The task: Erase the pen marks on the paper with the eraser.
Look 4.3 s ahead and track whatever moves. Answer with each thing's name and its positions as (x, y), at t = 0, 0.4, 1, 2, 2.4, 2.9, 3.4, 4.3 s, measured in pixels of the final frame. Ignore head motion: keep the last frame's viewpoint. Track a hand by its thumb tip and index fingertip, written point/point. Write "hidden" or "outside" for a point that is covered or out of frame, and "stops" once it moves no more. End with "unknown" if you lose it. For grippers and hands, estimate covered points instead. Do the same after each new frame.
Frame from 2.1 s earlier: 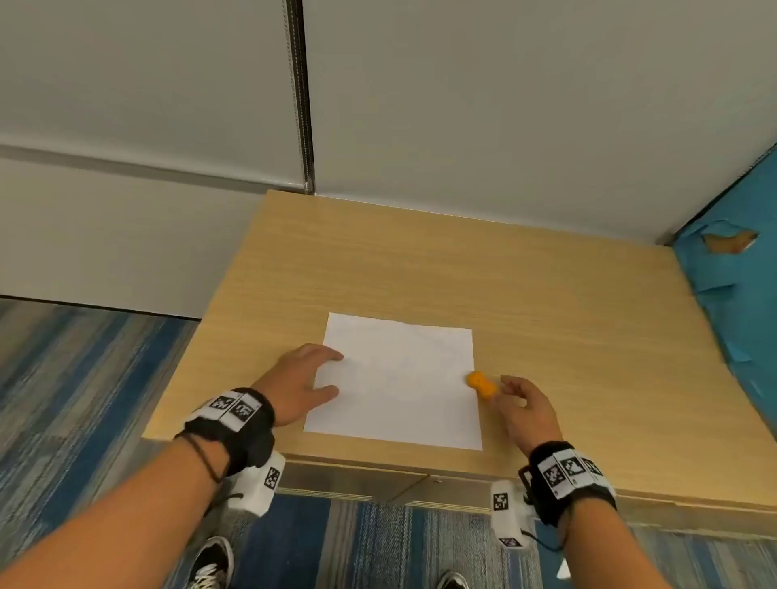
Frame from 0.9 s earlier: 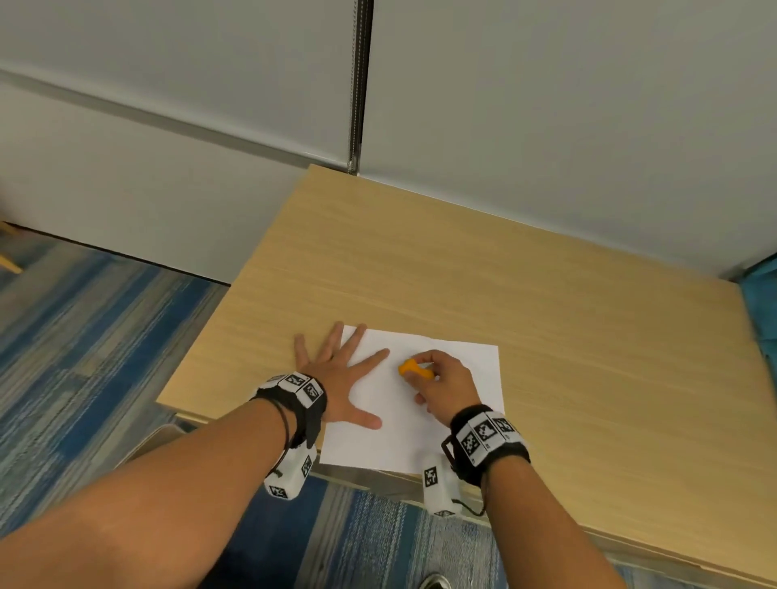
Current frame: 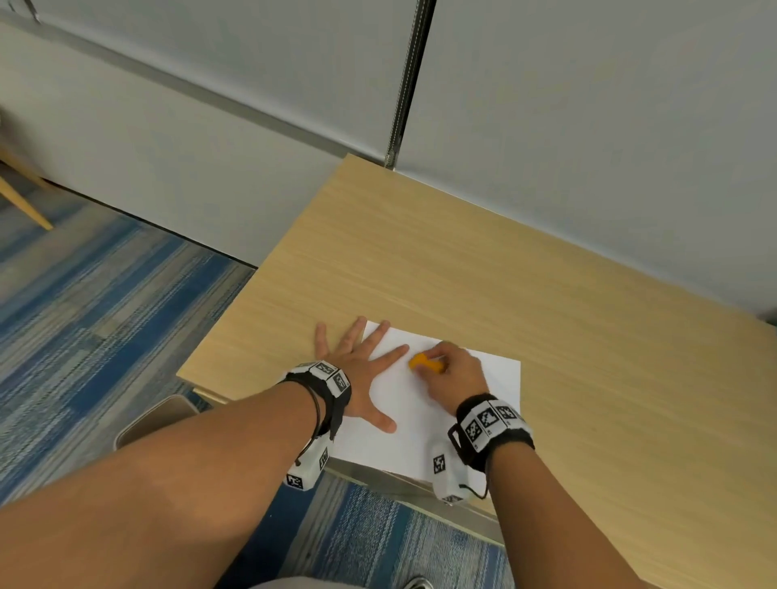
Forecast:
orange eraser: (425, 363) (429, 357) (416, 364) (399, 408) (402, 396) (418, 373) (416, 366) (399, 386)
left hand: (393, 432)/(404, 346) (394, 432)/(405, 346) (393, 433)/(404, 346) (386, 448)/(403, 344) (385, 448)/(403, 345) (384, 436)/(404, 345) (395, 428)/(399, 342) (393, 434)/(400, 341)
right hand: (416, 360)/(423, 358) (419, 355)/(424, 354) (406, 364)/(412, 361) (391, 417)/(392, 406) (393, 407)/(396, 398) (409, 376)/(416, 373) (403, 366)/(414, 366) (391, 388)/(398, 381)

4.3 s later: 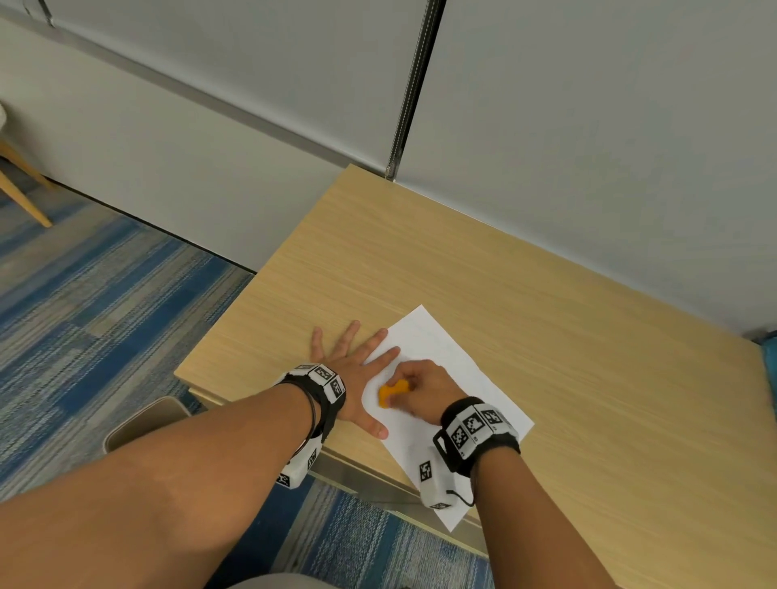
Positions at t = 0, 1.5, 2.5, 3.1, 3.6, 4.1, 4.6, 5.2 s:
white sheet of paper: (435, 407) (441, 409) (439, 413) (439, 413) (433, 414) (429, 421) stops
orange eraser: (392, 391) (449, 368) (411, 367) (417, 366) (451, 367) (432, 362) (416, 368) (395, 393)
left hand: (385, 438)/(395, 347) (383, 411)/(388, 367) (388, 442)/(398, 351) (386, 441)/(398, 353) (371, 396)/(391, 341) (386, 420)/(400, 354) (378, 443)/(398, 354) (379, 441)/(397, 351)
right hand: (385, 393)/(392, 387) (439, 364)/(443, 372) (401, 366)/(411, 368) (405, 366)/(416, 366) (443, 369)/(450, 374) (423, 361)/(440, 364) (403, 369)/(419, 371) (388, 395)/(402, 388)

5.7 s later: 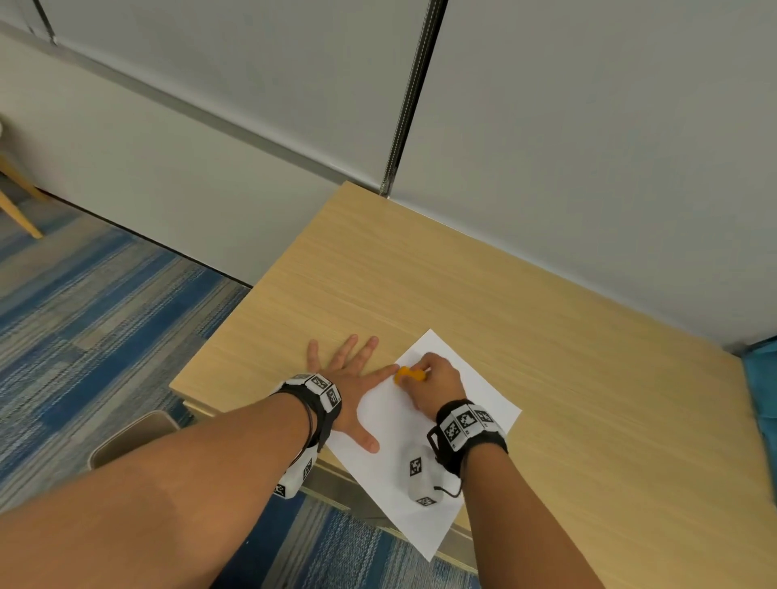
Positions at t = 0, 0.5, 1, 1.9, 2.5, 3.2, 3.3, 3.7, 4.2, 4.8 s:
orange eraser: (409, 375) (417, 380) (447, 382) (403, 395) (405, 389) (414, 390) (417, 390) (444, 382) (397, 406) (398, 406)
left hand: (374, 453)/(393, 363) (372, 451)/(394, 366) (390, 413)/(396, 369) (379, 458)/(396, 367) (379, 458)/(396, 366) (378, 456)/(395, 368) (379, 443)/(395, 365) (382, 447)/(395, 375) (373, 461)/(396, 370) (372, 460)/(395, 371)
right hand: (398, 376)/(412, 378) (404, 383)/(420, 385) (439, 378)/(451, 389) (391, 399)/(407, 398) (393, 391)/(407, 390) (404, 390)/(419, 390) (409, 389)/(424, 390) (437, 378)/(444, 388) (386, 409)/(401, 405) (388, 409)/(403, 405)

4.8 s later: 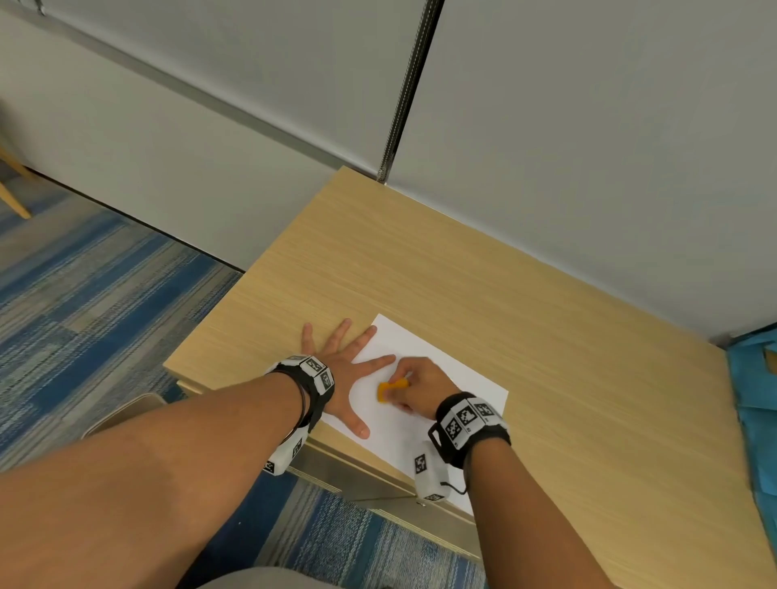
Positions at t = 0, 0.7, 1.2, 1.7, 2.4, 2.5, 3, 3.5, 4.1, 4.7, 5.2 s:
white sheet of paper: (415, 403) (415, 403) (415, 403) (415, 403) (418, 383) stops
orange eraser: (391, 389) (388, 413) (466, 374) (458, 412) (460, 424) (456, 424) (437, 418) (450, 410) (445, 413) (438, 414) (437, 415)
left hand: (364, 441)/(389, 355) (364, 441)/(388, 354) (367, 437)/(389, 356) (377, 438)/(388, 350) (423, 446)/(445, 382) (421, 450)/(447, 392) (419, 454)/(444, 389) stops
right hand: (381, 392)/(395, 388) (382, 419)/(393, 409) (461, 370)/(467, 376) (452, 408)/(460, 415) (455, 421)/(460, 423) (452, 420)/(456, 420) (430, 414)/(437, 417) (445, 409)/(450, 414) (441, 412)/(445, 417) (437, 416)/(438, 419) (432, 414)/(438, 415)

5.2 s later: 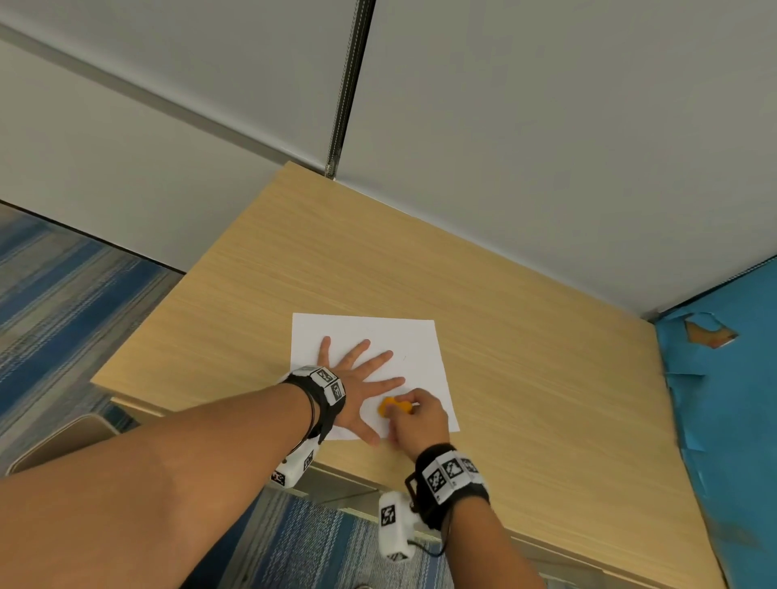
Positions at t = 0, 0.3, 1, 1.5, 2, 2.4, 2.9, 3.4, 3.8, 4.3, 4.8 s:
white sheet of paper: (369, 372) (358, 384) (361, 386) (360, 386) (360, 386) (360, 386) (360, 386) (360, 386) (360, 386) (360, 386) (354, 389)
orange eraser: (393, 407) (411, 396) (411, 395) (408, 400) (369, 423) (376, 423) (386, 406) (372, 415) (403, 409) (370, 428) (382, 402)
left hand: (380, 445)/(399, 376) (331, 436)/(379, 385) (345, 453)/(383, 373) (348, 455)/(384, 371) (349, 456)/(384, 371) (348, 455)/(383, 371) (346, 459)/(383, 371) (347, 457)/(383, 370) (346, 458)/(383, 370) (347, 459)/(383, 369) (341, 442)/(373, 365)
right hand: (388, 407)/(395, 407) (407, 396)/(413, 398) (406, 397)/(412, 397) (398, 394)/(409, 406) (362, 421)/(374, 429) (368, 421)/(381, 429) (379, 405)/(388, 416) (362, 411)/(374, 423) (392, 405)/(402, 418) (362, 425)/(376, 432) (376, 404)/(382, 400)

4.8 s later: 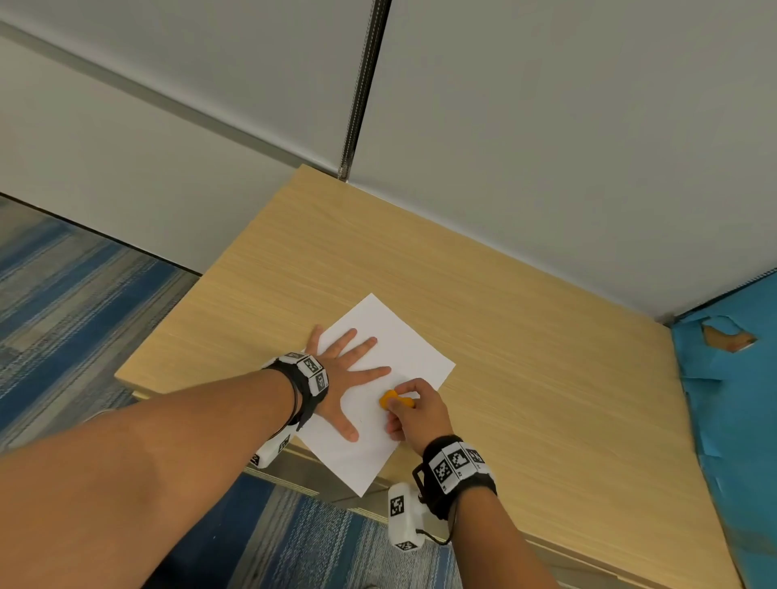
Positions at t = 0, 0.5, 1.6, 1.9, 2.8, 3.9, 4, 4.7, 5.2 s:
orange eraser: (395, 401) (373, 408) (399, 383) (393, 384) (386, 381) (397, 374) (363, 399) (388, 393) (431, 382)
right hand: (388, 402)/(395, 399) (368, 410)/(376, 402) (389, 384)/(395, 388) (384, 385)/(389, 386) (377, 383)/(384, 385) (385, 374)/(394, 378) (361, 398)/(370, 398) (378, 392)/(388, 397) (424, 382)/(432, 384)

